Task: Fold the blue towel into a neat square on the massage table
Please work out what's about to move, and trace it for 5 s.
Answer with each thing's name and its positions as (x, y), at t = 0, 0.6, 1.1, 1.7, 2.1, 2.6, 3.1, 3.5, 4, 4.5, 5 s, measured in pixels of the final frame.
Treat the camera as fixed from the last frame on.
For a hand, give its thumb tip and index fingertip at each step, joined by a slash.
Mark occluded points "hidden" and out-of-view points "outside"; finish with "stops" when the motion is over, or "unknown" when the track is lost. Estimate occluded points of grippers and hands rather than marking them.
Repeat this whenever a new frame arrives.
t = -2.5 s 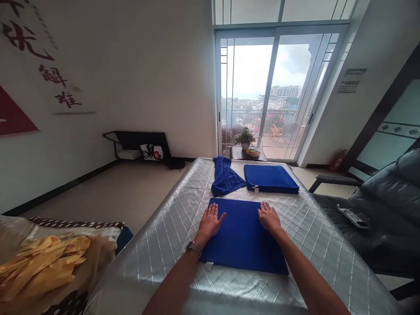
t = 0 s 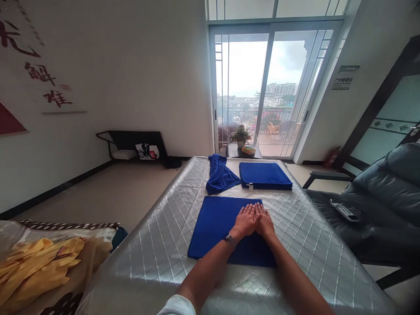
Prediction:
left hand: (260, 217)/(256, 207) (216, 215)/(210, 205) (232, 218)/(227, 207) (236, 229)/(232, 216) (215, 232)/(209, 218) (256, 249)/(255, 230) (227, 249)/(225, 229) (214, 247)/(207, 229) (213, 249)/(206, 230) (263, 240)/(260, 223) (223, 228)/(218, 214)
right hand: (254, 215)/(255, 205) (254, 213)/(255, 204) (255, 229)/(259, 218) (256, 229)/(258, 218) (257, 230)/(259, 218) (260, 251)/(261, 235) (258, 249)/(261, 235) (258, 250)/(261, 235) (254, 234)/(258, 222) stops

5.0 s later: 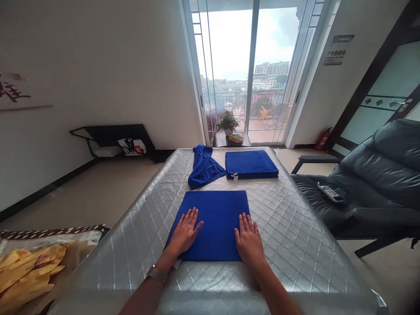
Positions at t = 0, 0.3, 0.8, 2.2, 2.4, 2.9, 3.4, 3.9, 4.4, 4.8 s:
left hand: (203, 223)/(199, 209) (203, 223)/(199, 210) (203, 223)/(197, 210) (241, 232)/(237, 214) (239, 233)/(237, 216) (190, 238)/(187, 220) (193, 233)/(187, 218) (240, 224)/(237, 208) (191, 215)/(186, 204) (192, 215)/(186, 204)

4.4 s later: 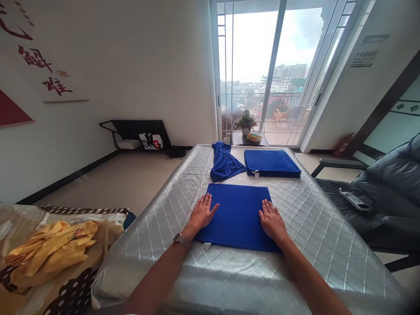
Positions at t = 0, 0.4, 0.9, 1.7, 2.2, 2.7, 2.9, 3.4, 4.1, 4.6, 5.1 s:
left hand: (217, 205)/(210, 195) (218, 205)/(211, 195) (218, 206)/(210, 196) (264, 198)/(258, 190) (223, 191)/(215, 184) (224, 190)/(216, 184) (224, 190)/(216, 184) (224, 191)/(216, 184) (238, 189)/(227, 184) (257, 195)/(252, 188) (221, 190)/(212, 183)
right hand: (260, 212)/(263, 202) (259, 197)/(262, 189) stops

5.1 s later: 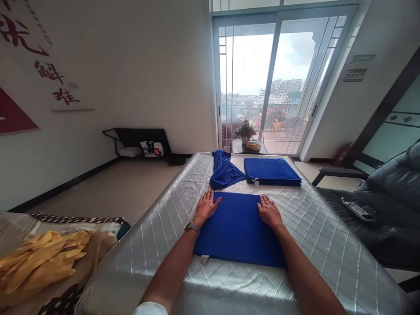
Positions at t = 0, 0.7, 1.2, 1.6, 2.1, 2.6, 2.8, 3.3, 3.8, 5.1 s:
left hand: (220, 198)/(212, 191) (225, 198)/(218, 190) (258, 220)/(252, 208) (217, 224)/(211, 210) (219, 224)/(212, 209) (265, 249)/(262, 228) (228, 245)/(226, 225) (217, 248)/(211, 226) (219, 250)/(211, 227) (219, 221)/(212, 208)
right hand: (259, 204)/(261, 196) (260, 222)/(264, 211) (261, 223)/(264, 211) (261, 222)/(264, 211) (264, 248)/(268, 232) (265, 249)/(268, 233) (264, 248)/(268, 232) (264, 249)/(268, 232) (262, 232)/(266, 220) (261, 225)/(264, 213)

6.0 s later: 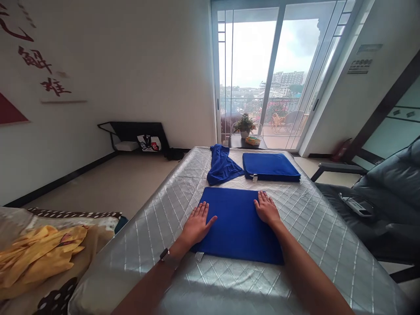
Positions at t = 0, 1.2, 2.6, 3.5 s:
left hand: (215, 217)/(207, 205) (220, 196)/(211, 188) (217, 210)/(211, 199) (252, 246)/(252, 223)
right hand: (255, 201)/(259, 192) (256, 201)/(259, 192) (256, 208)/(261, 199) (259, 242)/(263, 226)

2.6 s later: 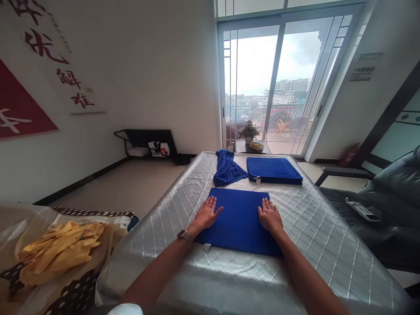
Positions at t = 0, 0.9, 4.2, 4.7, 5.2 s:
flat blue towel with white tag: (239, 220) (239, 220) hidden (262, 214) (276, 177)
left hand: (223, 208)/(217, 198) (254, 239)/(255, 220) unknown
right hand: (260, 207)/(264, 200) (261, 237)/(266, 224) unknown

